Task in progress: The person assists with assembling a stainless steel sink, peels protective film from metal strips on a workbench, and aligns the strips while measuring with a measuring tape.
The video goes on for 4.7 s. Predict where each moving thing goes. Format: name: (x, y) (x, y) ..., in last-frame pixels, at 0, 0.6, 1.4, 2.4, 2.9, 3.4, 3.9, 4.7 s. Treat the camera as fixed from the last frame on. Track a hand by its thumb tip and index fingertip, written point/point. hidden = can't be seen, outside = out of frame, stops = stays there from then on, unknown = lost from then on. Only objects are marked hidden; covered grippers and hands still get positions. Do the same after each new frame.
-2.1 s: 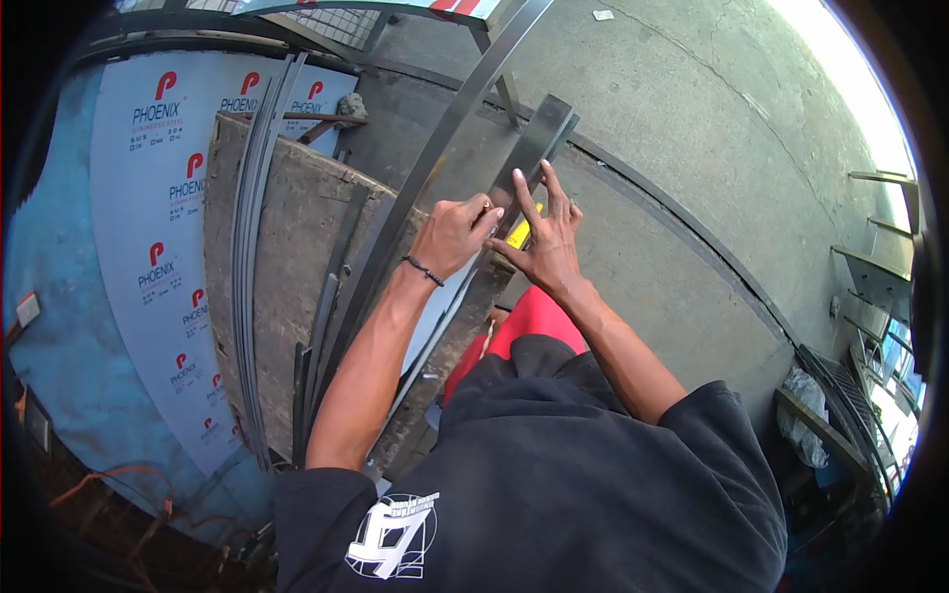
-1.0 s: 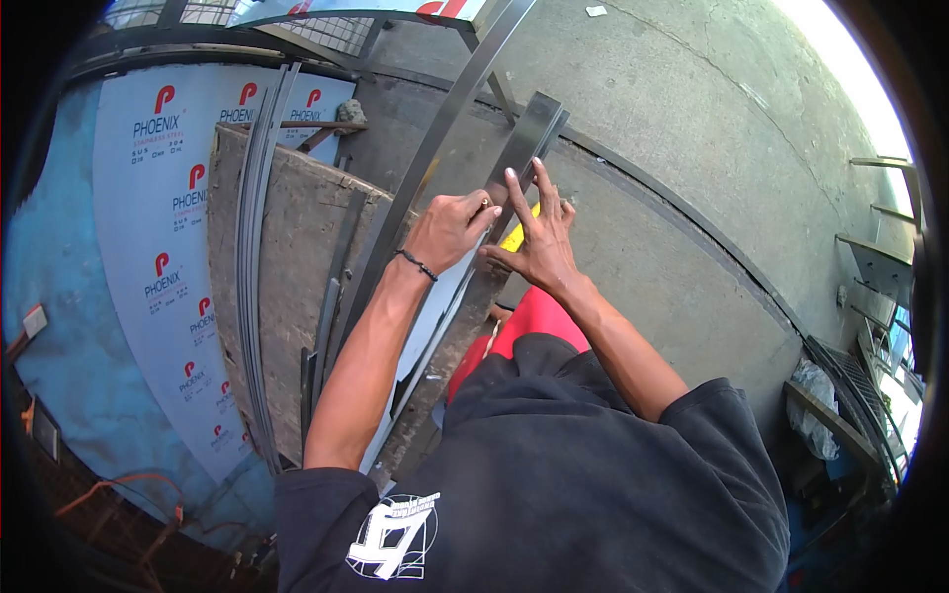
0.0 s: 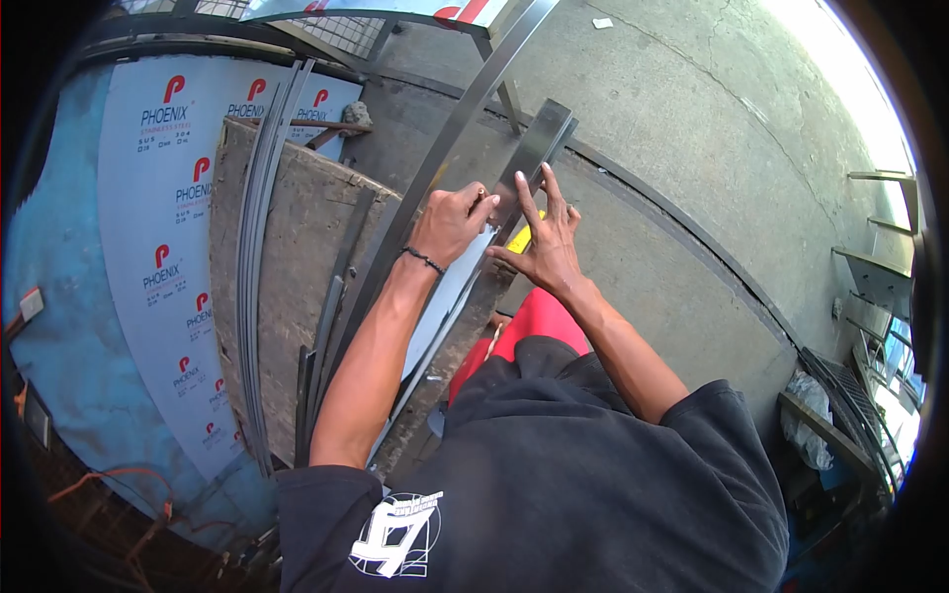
long steel strip with white film: (442, 302) (442, 305) (401, 363) (397, 364) (403, 359) stops
cigarette: (483, 194) (484, 205) (399, 292) hidden hidden hidden hidden hidden
left hand: (496, 196)/(486, 205) (498, 206)/(484, 212) (403, 278)/(412, 274) (414, 279)/(418, 272) (415, 279)/(418, 272) (413, 280)/(414, 274) stops
right hand: (488, 251)/(518, 172) (489, 250)/(518, 172) (487, 238)/(496, 224) (495, 244)/(501, 238) (496, 228)/(497, 219) (498, 236)/(495, 227) (489, 230)/(492, 221) (458, 304)/(457, 299)

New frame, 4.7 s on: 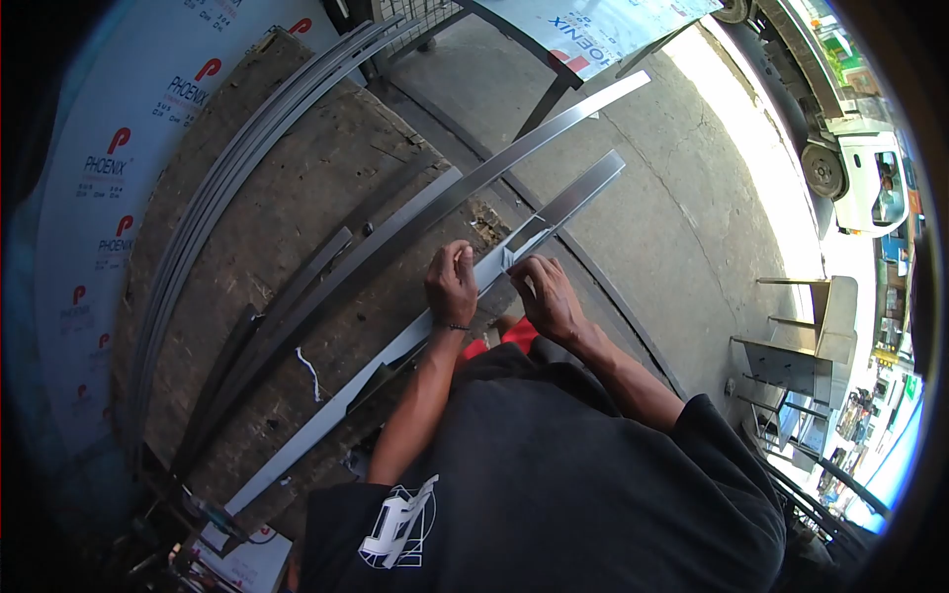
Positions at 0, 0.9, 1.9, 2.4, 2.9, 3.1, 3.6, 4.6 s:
long steel strip with white film: (415, 334) (400, 350) (402, 347) (392, 355) (359, 382) (345, 397) (334, 408) (447, 326)
cigarette: hidden hidden (358, 400) (372, 469) (367, 497) (364, 493) (357, 485) (516, 273)
left hand: (467, 243)/(465, 239) (498, 247)/(493, 254) (371, 400)/(381, 402) (379, 464)/(388, 466) (370, 490)/(377, 490) (363, 490)/(369, 489) (356, 482)/(356, 484) (524, 274)/(512, 276)
right hand: (517, 277)/(518, 272) (537, 256)/(538, 246) (507, 276)/(497, 264) (490, 288)/(475, 286) (474, 298)/(467, 296) (416, 351)/(409, 347) (439, 359)/(434, 354) (553, 228)/(551, 217)

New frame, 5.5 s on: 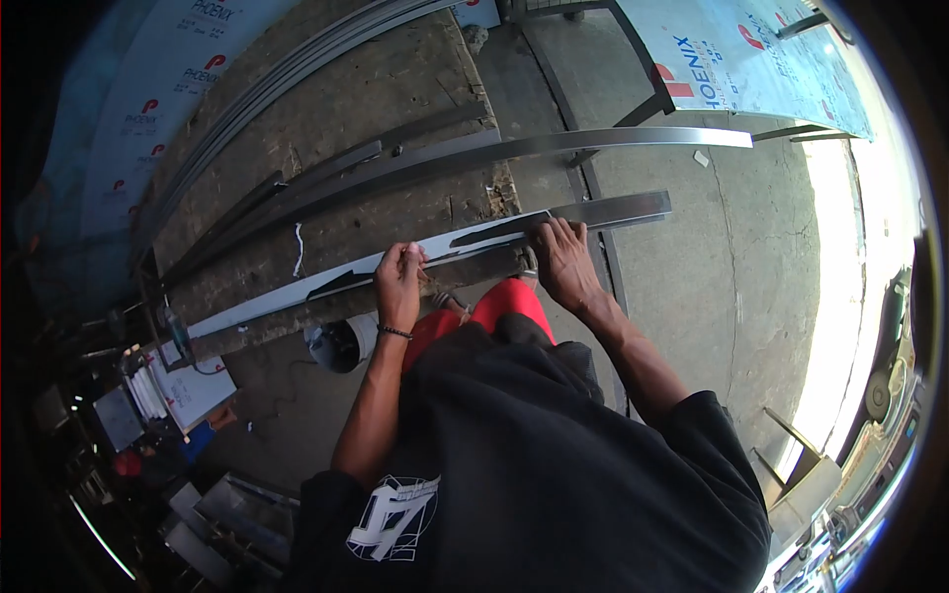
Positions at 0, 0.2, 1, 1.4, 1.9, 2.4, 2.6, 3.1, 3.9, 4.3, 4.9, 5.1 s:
long steel strip with white film: (427, 251) (401, 259) (382, 264) (349, 274) (350, 271) (363, 264) (364, 256) (378, 251) (387, 248) (391, 245) (399, 242) (405, 241)
cigarette: hidden hidden (375, 299) (325, 367) hidden hidden hidden hidden (325, 359) hidden hidden hidden
left hand: (414, 239)/(422, 248) (430, 246)/(438, 251) (379, 303)/(382, 304) (325, 364)/(331, 367) (329, 371)/(332, 371) (324, 365)/(327, 365) (319, 367)/(320, 366) (330, 368)/(333, 366) (337, 351)/(342, 348) (322, 348)/(325, 340) (323, 341)/(327, 330) (317, 342)/(320, 331)
right hand: (539, 242)/(537, 229) (518, 255)/(515, 243) (478, 273)/(475, 262) (463, 248)/(463, 242) (471, 251)/(471, 239) (464, 241)/(474, 240) (488, 230)/(494, 230) (485, 245)/(489, 232) (462, 240)/(471, 238) stops

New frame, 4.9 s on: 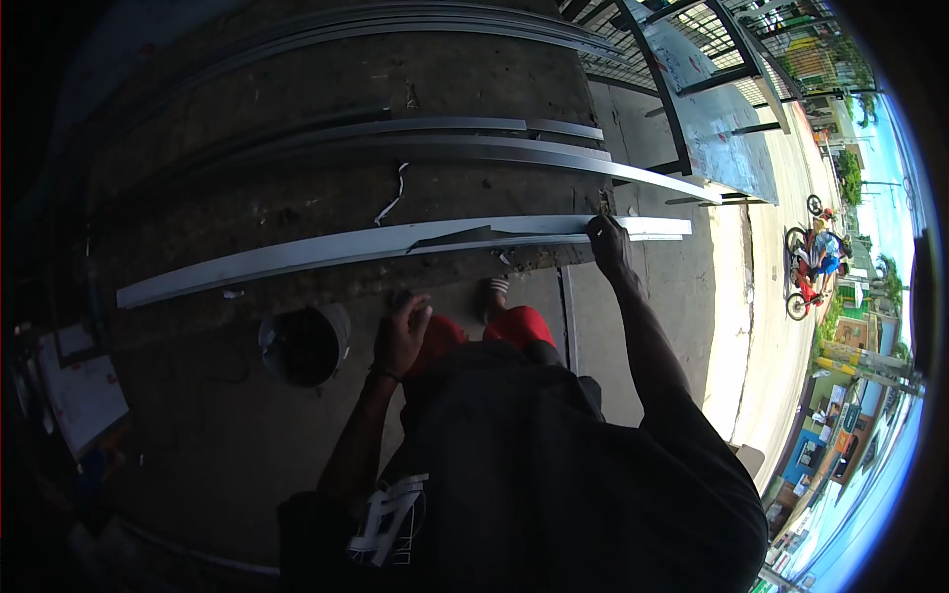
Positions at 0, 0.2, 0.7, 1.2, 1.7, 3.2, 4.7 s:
long steel strip with white film: (412, 237) (414, 238) (413, 238) (423, 241) (423, 241) (373, 283) (377, 279)
left hand: (428, 304)/(426, 293) (421, 305)/(419, 293) (427, 268)/(422, 258) (371, 326)/(381, 334) (448, 301)/(446, 303) (481, 221)/(477, 233) (484, 223)/(486, 234)
right hand: (590, 224)/(591, 223) (593, 225)/(593, 222) (583, 213)/(581, 212) (413, 293)/(404, 276) (613, 241)/(613, 235) (514, 239)/(508, 209) (517, 240)/(508, 210)

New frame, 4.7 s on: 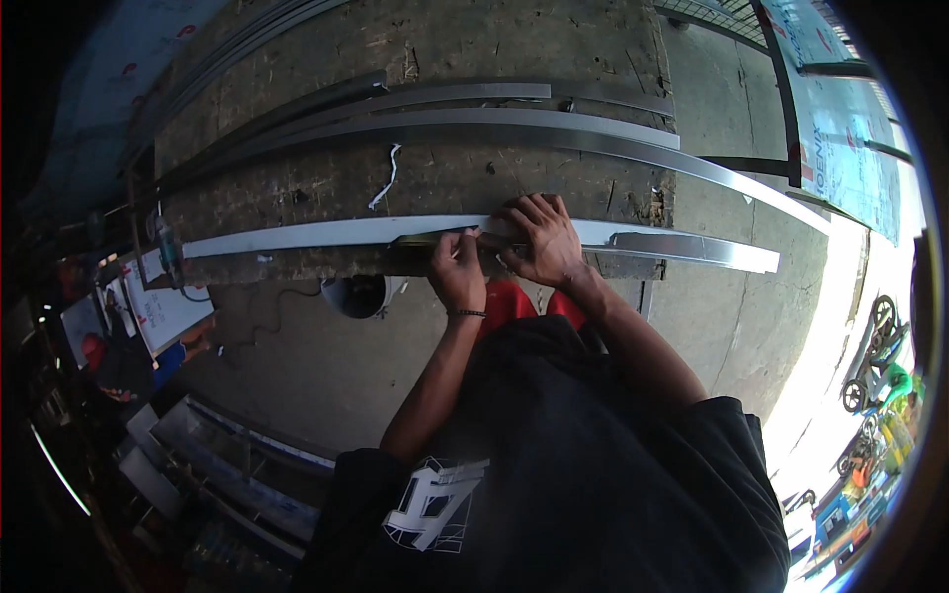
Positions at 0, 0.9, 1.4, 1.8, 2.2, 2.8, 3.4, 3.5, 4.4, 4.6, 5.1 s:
long steel strip with white film: (427, 230) (423, 222) (430, 217) (433, 215) (431, 214) (433, 214) (437, 215) (437, 215) (480, 213) (446, 215) (457, 211)
cigarette: (473, 233) hidden hidden hidden hidden hidden hidden hidden (502, 234) hidden hidden
strip of protective film: (593, 231) (593, 231) (593, 231) (593, 231) (593, 231) (593, 231) (593, 231) (605, 230) (620, 247) (622, 249) (659, 252)
left hand: (468, 225)/(474, 234) (439, 227)/(443, 236) (439, 224)/(441, 234) (446, 226)/(449, 235) (438, 229)/(441, 237) (453, 220)/(455, 229) (460, 223)/(459, 235) (458, 223)/(459, 235) (503, 222)/(498, 233) (551, 245)/(540, 244) (558, 261)/(552, 254)
right hand: (508, 249)/(502, 209) (489, 231)/(487, 213) (487, 234)/(486, 221) (492, 233)/(487, 218) (484, 234)/(484, 223) (522, 236)/(518, 219) (519, 233)/(518, 223) (534, 233)/(534, 225) (658, 266)/(665, 264) (662, 266)/(663, 258) (702, 267)/(701, 262)

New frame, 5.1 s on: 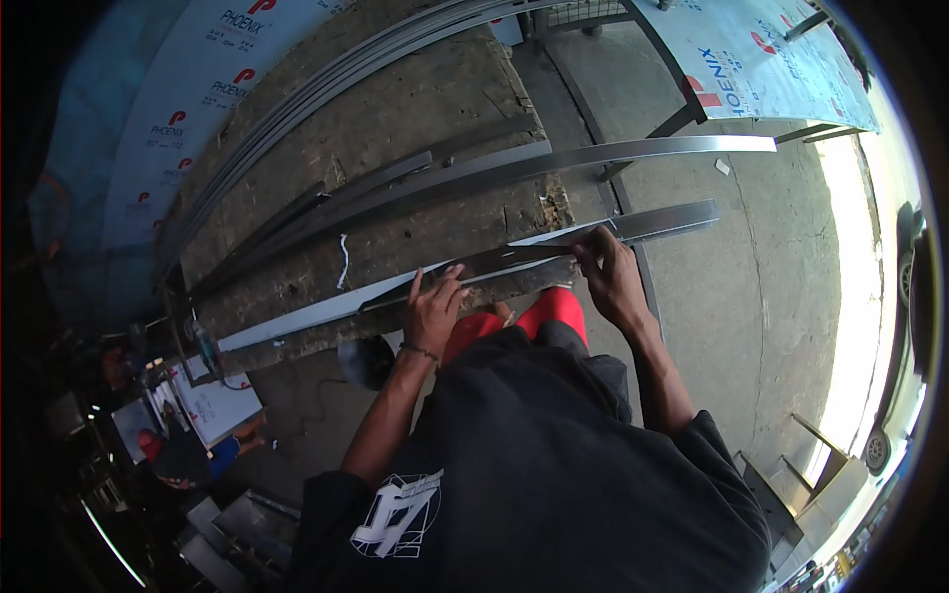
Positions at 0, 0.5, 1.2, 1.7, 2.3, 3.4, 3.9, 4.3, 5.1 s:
long steel strip with white film: (434, 277) (437, 275) (445, 274) (454, 272) (446, 275) (454, 273) (466, 270) (463, 271) (450, 271)
cigarette: hidden hidden (497, 256) (516, 243) (492, 259) (504, 252) (522, 250) (524, 253) (511, 261)
strip of protective film: (546, 249) (580, 234) (539, 239) (623, 251) (610, 244) (606, 200) (646, 217) (585, 230) (563, 223)
left hand: (464, 288)/(458, 285) (464, 289)/(459, 283) (493, 252)/(490, 259) (515, 236)/(514, 245) (491, 252)/(491, 260) (501, 247)/(501, 249) (514, 240)/(514, 252) (518, 242)/(518, 256) (505, 252)/(508, 266)
right hand: (577, 243)/(581, 240) (626, 216)/(630, 223) (555, 236)/(565, 229) (542, 243)/(542, 232) (534, 249)/(530, 233) (620, 183)/(623, 183) (657, 191)/(659, 194) (573, 216)/(568, 210) (557, 218)/(556, 219)

